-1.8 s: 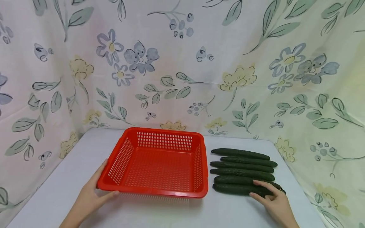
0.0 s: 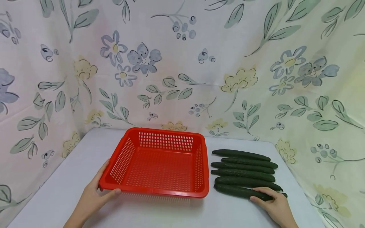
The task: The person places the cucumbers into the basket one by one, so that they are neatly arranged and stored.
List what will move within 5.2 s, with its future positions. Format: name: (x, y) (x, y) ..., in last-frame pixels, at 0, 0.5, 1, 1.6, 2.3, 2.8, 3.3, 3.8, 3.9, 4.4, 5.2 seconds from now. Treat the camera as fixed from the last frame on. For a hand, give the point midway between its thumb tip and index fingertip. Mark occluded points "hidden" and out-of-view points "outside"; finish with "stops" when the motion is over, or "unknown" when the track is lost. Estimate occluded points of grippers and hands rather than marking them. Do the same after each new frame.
dark green cucumber: (249, 193) (250, 192) (252, 189) (256, 180) (259, 164) (254, 161) (244, 157) (232, 153) (228, 152) (213, 145) (188, 130)
right hand: (251, 194) (252, 193) (256, 190) (265, 182) (269, 168) (264, 165) (253, 160) (239, 155) (236, 153) (220, 146) (195, 131)

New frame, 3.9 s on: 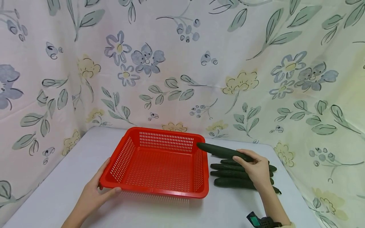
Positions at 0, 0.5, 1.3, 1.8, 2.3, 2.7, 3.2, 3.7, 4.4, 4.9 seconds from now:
dark green cucumber: (229, 153) (214, 146) (189, 131) (172, 128) (162, 126) (160, 130) (160, 137) (164, 149) (165, 154) (165, 154)
right hand: (236, 155) (221, 147) (196, 131) (178, 128) (166, 126) (163, 129) (162, 137) (163, 147) (164, 150) (161, 146)

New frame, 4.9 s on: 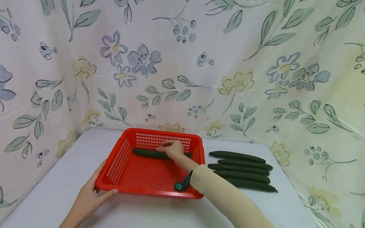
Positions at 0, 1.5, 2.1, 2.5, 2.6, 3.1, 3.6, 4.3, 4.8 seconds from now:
right hand: (158, 147) (190, 151) (220, 165) (233, 175) (235, 175) (249, 176) (248, 178) (246, 186) (244, 188)

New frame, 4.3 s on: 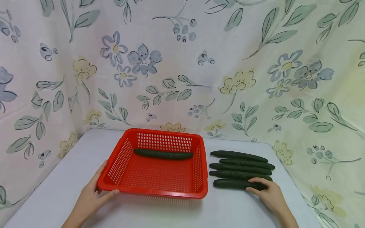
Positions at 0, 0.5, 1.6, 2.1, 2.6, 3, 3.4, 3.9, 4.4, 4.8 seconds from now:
curved dark green cucumber: (246, 184) (246, 186) (246, 181) (251, 172) (252, 170) (247, 168) (243, 163) (230, 159) (219, 151) (210, 144)
right hand: (248, 186) (246, 187) (248, 183) (260, 176) (259, 174) (255, 172) (249, 168) (236, 162) (223, 152) (214, 145)

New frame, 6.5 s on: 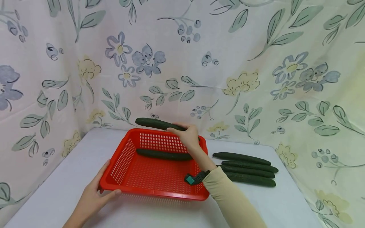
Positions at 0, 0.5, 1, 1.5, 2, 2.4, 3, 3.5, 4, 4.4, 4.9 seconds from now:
curved dark green cucumber: (166, 126) (164, 134) (164, 146) (164, 153) (165, 162) (161, 177) stops
right hand: (168, 126) (164, 135) (163, 145) (164, 151) (165, 154) (164, 151) (166, 143) (169, 142) (178, 145) (195, 150) (215, 161)

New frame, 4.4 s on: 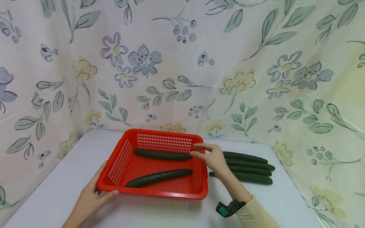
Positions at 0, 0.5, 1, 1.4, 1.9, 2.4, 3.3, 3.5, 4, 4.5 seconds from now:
right hand: (192, 150) (213, 161) (230, 176) (241, 177) (255, 174) (252, 176) (245, 183) stops

